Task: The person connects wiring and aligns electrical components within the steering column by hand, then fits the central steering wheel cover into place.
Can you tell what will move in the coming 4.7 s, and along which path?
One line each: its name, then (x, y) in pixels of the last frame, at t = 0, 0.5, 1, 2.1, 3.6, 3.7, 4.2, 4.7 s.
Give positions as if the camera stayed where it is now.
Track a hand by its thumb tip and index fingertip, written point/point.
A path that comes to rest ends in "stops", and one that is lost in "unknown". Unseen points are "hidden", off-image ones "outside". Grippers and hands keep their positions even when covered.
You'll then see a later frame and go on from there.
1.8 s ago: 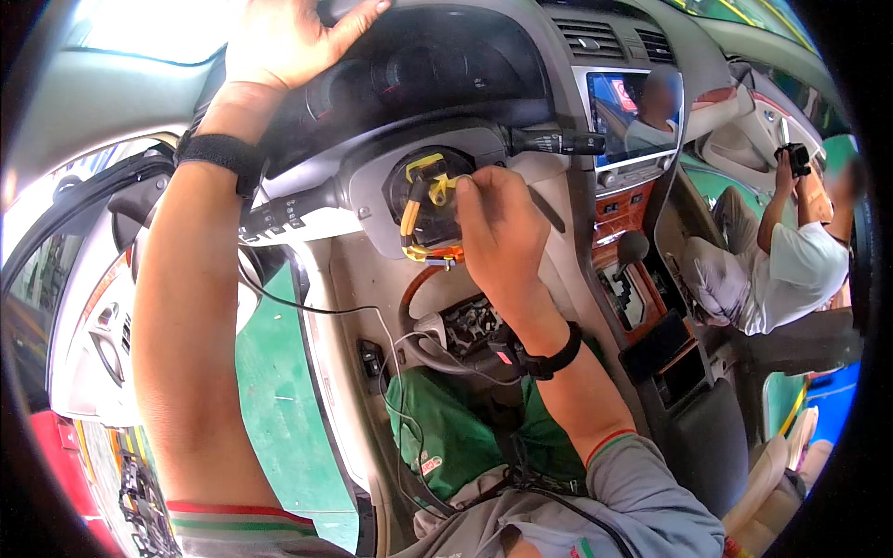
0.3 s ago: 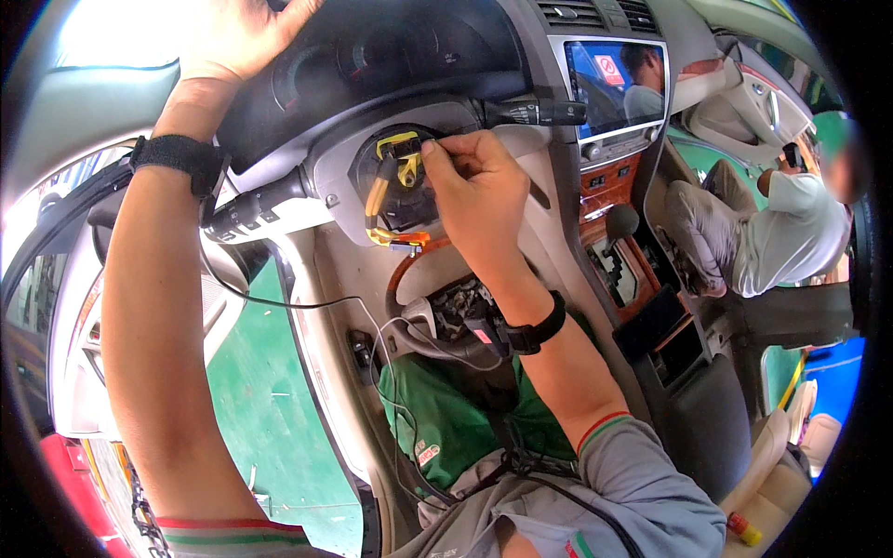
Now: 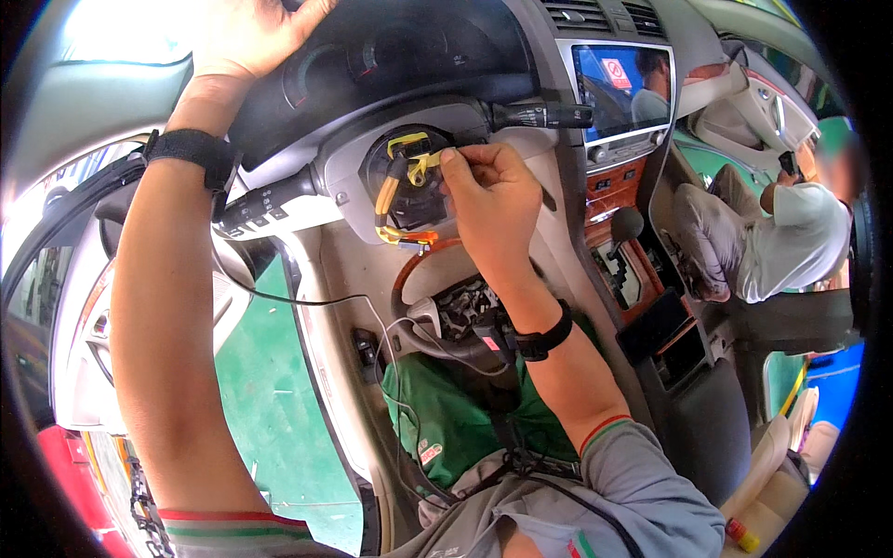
right hand: (447, 155)/(454, 156) (424, 176)/(434, 168) (426, 173)/(430, 171) (432, 175)/(439, 170) (430, 183)/(437, 189) (432, 185)/(437, 192) (430, 178)/(440, 192) (447, 176)/(452, 156)

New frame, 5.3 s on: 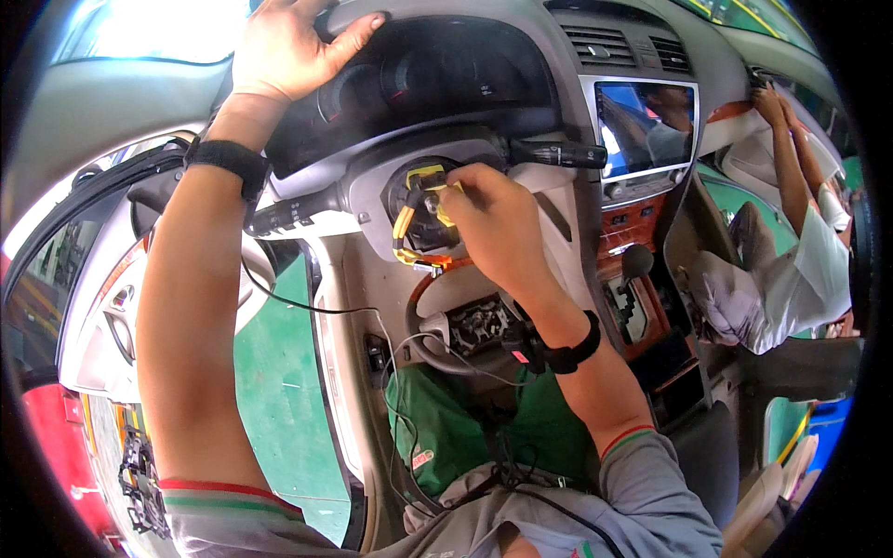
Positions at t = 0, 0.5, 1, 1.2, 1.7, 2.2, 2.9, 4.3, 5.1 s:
small yellow plastic locking clip: (440, 195) (437, 195) (436, 180) (436, 180) (453, 185) (442, 180) (446, 165) (586, 335) (495, 376)
left hand: (373, 25)/(332, 3) (423, 182)/(380, 167) (411, 199)/(398, 206) (411, 201)/(399, 207) (434, 189)/(426, 163) (416, 190)/(409, 174) (423, 188)/(413, 165) (415, 204)/(399, 217) (388, 392)/(396, 386)
right hand: (445, 191)/(446, 185) (436, 189)/(437, 186) (437, 189)/(444, 186) (434, 185)/(442, 185) (441, 193)/(446, 189) (434, 189)/(445, 191) (457, 164)/(458, 161) (568, 324)/(567, 329) (496, 376)/(488, 369)

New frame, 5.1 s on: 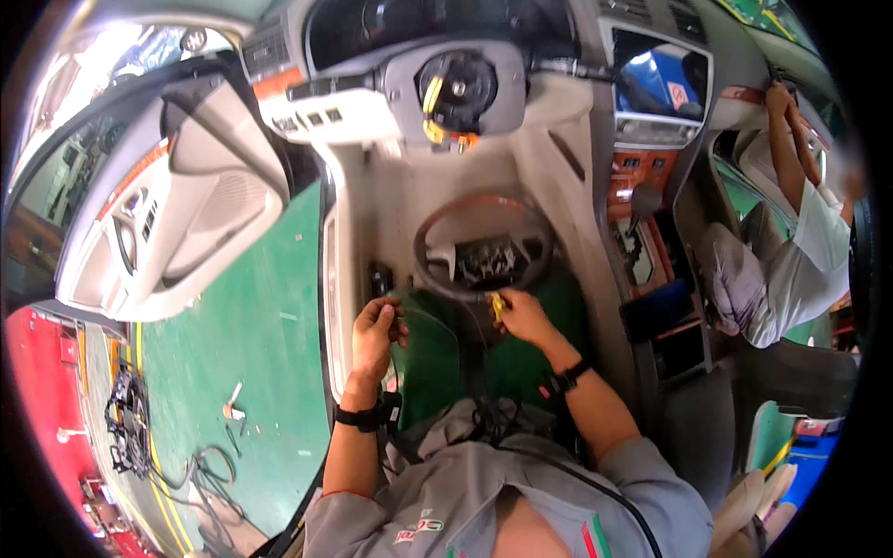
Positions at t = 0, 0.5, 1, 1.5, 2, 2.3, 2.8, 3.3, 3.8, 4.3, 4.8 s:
small yellow plastic locking clip: (498, 306) (487, 327) (490, 313) stops
wood-trimmed steering wheel: (483, 252) (483, 252) (483, 252) (485, 254) (480, 258) (479, 266) (528, 283) (577, 331) (551, 323) (500, 269) (481, 258)
left hand: (388, 305)/(397, 301) (375, 347)/(382, 337) (372, 353)/(379, 343) (366, 333)/(379, 337) (387, 315)/(396, 321) (385, 320)/(395, 326) (400, 308)/(410, 315) (467, 290)/(472, 311) (412, 345)/(411, 330) (335, 314)/(335, 312) (330, 336)/(326, 315)
right hand: (498, 310)/(491, 303) (496, 328)/(493, 318) (495, 316)/(501, 320) (538, 253)/(553, 254) (533, 252)/(535, 254) (512, 274)/(522, 263) (563, 326)/(579, 307) (630, 425)/(656, 407) (650, 385)/(670, 368) (632, 326)/(648, 308) (623, 279)/(628, 260)

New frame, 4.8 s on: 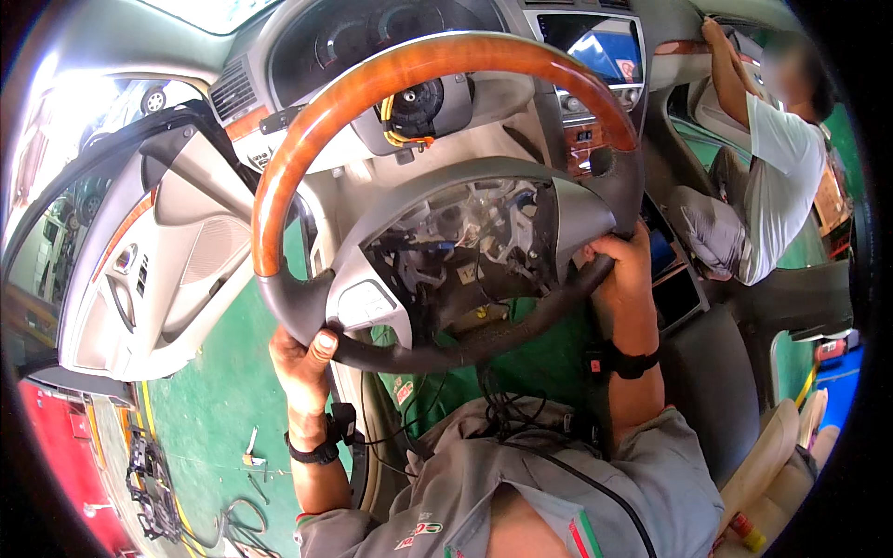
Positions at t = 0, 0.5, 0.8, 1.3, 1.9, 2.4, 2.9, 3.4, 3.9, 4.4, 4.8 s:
wood-trimmed steering wheel: (453, 234) (468, 262) (483, 286) (487, 309) (479, 328) (486, 341) (496, 327) (491, 308) (459, 235) (457, 186) (462, 200)
yellow wiring harness with orange connector: (392, 135) (392, 135) (392, 135) (392, 135) (392, 135) (392, 135) (390, 130) (390, 129) (387, 126) (385, 105) (389, 108)
left hand: (330, 333)/(325, 321) (351, 343)/(334, 312) (384, 347)/(364, 324) (442, 361)/(414, 354) (445, 363)/(422, 351) (380, 250)/(390, 261) (407, 132)/(381, 131) (403, 131)/(400, 134) (400, 133)/(403, 135) (384, 132)/(397, 126) (396, 130)/(404, 133)
right hand: (594, 236)/(595, 218) (608, 251)/(604, 215) (599, 255)/(592, 215) (608, 270)/(613, 258) (474, 286)/(475, 267) (499, 290)/(516, 280) (518, 283)/(539, 283) (524, 263)/(543, 253) (516, 135)/(512, 105) (501, 32)/(508, 5) (478, 66)/(488, 40)

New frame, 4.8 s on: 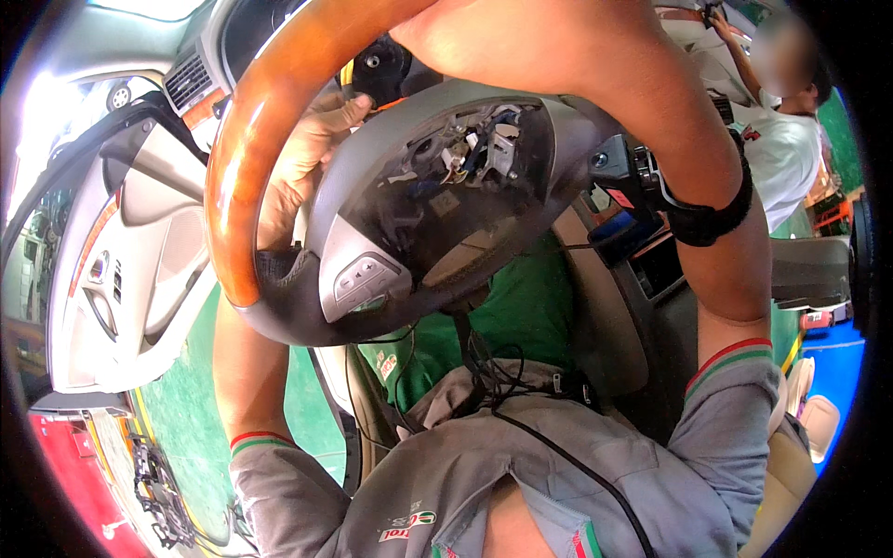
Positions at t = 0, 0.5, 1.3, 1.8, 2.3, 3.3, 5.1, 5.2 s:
wood-trimmed steering wheel: (433, 174) (408, 148) (443, 138) (409, 133) (394, 109) (392, 87) (375, 119) (368, 120)
yellow wiring harness with orange connector: (347, 80) (351, 76) hidden hidden (354, 70) (414, 86) (363, 58) (359, 56)
left hand: (357, 102)/(367, 105) (365, 100)/(376, 112) (354, 88)/(377, 83) (348, 98)/(365, 96) (354, 91)/(369, 92) (358, 86)/(373, 91) (394, 109)/(399, 103) (392, 107)/(398, 102)
right hand: (443, 21)/outside (384, 16)/outside (365, 41)/(378, 12) (363, 41)/(368, 4) outside outside outside outside

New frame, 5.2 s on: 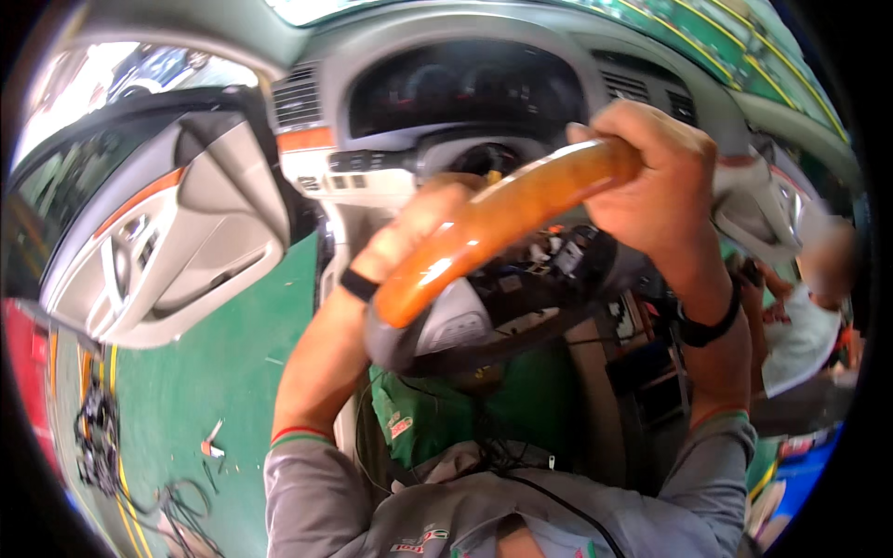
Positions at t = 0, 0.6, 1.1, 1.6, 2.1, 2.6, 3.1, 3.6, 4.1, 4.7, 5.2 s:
wood-trimmed steering wheel: (509, 265) (531, 256) (543, 255) (556, 264) (550, 233) (533, 224) (541, 217) (521, 210) (491, 209) (499, 212) (525, 206)
yellow wiring harness with orange connector: (494, 177) (505, 180) (509, 184) (555, 225) (537, 214) stops
left hand: (494, 221)/(498, 216) (484, 187)/(497, 192) (490, 184)/(495, 200) (495, 179)/(500, 192) (424, 148)/(444, 178) (441, 148)/(460, 123) (457, 129)/(486, 148) (431, 107)/(473, 144) (288, 126)/(359, 127) (349, 159)/(347, 146) (345, 163)/(343, 153)
right hand: (576, 134)/(608, 139) (566, 134)/(577, 114) (580, 126)/(582, 107) (566, 146)/(578, 129) (588, 112)/(596, 106) (600, 91)/(599, 84) (587, 92)/(592, 95) (541, 58)/(543, 59) (539, 54)/(540, 51) (535, 50)/(534, 44) (584, 94)/(595, 76)

